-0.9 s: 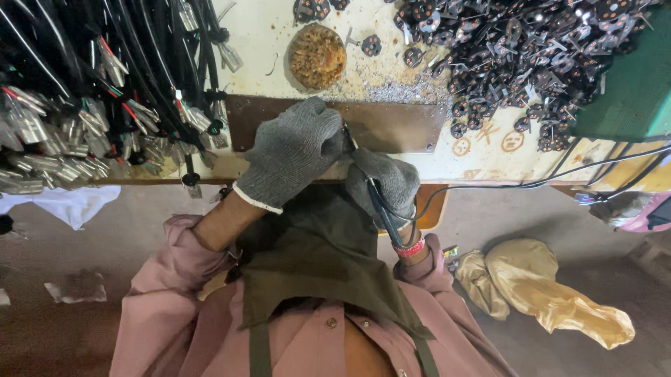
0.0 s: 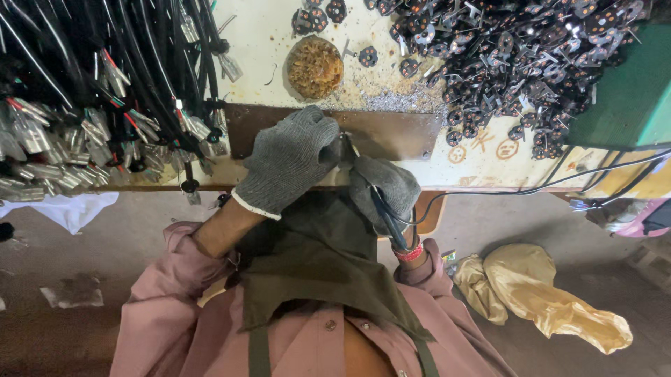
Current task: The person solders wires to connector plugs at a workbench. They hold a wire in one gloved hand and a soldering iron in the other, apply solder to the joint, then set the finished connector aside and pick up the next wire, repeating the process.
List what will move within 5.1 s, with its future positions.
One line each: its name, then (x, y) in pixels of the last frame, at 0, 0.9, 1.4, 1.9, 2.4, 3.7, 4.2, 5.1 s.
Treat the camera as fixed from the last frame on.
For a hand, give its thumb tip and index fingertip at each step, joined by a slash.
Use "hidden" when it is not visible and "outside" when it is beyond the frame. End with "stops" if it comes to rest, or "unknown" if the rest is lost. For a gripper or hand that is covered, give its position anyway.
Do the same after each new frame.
soldering iron with blue handle: (377, 199) (398, 170) (359, 190) (394, 181) (413, 188) (427, 187) (446, 212) (384, 201)
black cable with red and green wires: (283, 170) (269, 167) (267, 168) (280, 169) (297, 158) (340, 167) (323, 164) (326, 168)
left hand: (334, 144)/(328, 138) (309, 135)/(303, 142) (313, 134)/(304, 141) (333, 143)/(327, 144) (296, 167)/(293, 147) (280, 204)/(299, 172) (323, 170)/(323, 164) (322, 178)/(322, 168)
right hand: (354, 185)/(363, 165) (380, 112)/(390, 104) (354, 161)/(350, 141) (386, 160)/(389, 147) (391, 155)/(388, 144) (410, 163)/(408, 153) (413, 168)/(415, 162) (339, 177)/(359, 154)

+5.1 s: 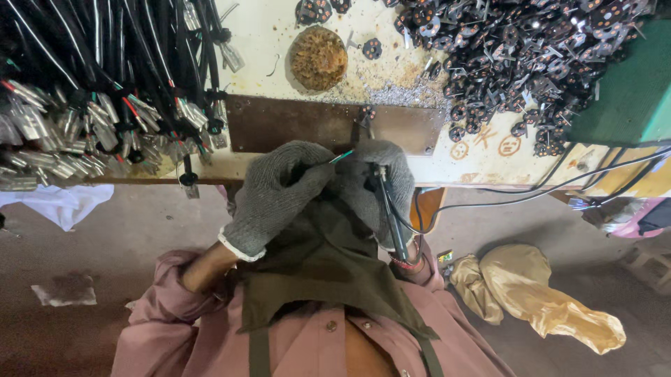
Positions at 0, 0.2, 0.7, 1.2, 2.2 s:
soldering iron with blue handle: (386, 197) (405, 187) (406, 185) (397, 166) (381, 190)
black cable with red and green wires: (327, 163) (324, 174) (328, 162) (294, 133) (273, 155)
left hand: (323, 173)/(324, 162) (331, 179)/(332, 169) (339, 163)/(334, 156) (305, 127)/(297, 122) (331, 137)/(322, 135)
right hand: (340, 173)/(361, 149) (357, 178)/(386, 153) (367, 157)/(391, 143) (363, 133)/(390, 120) (358, 182)/(364, 165)

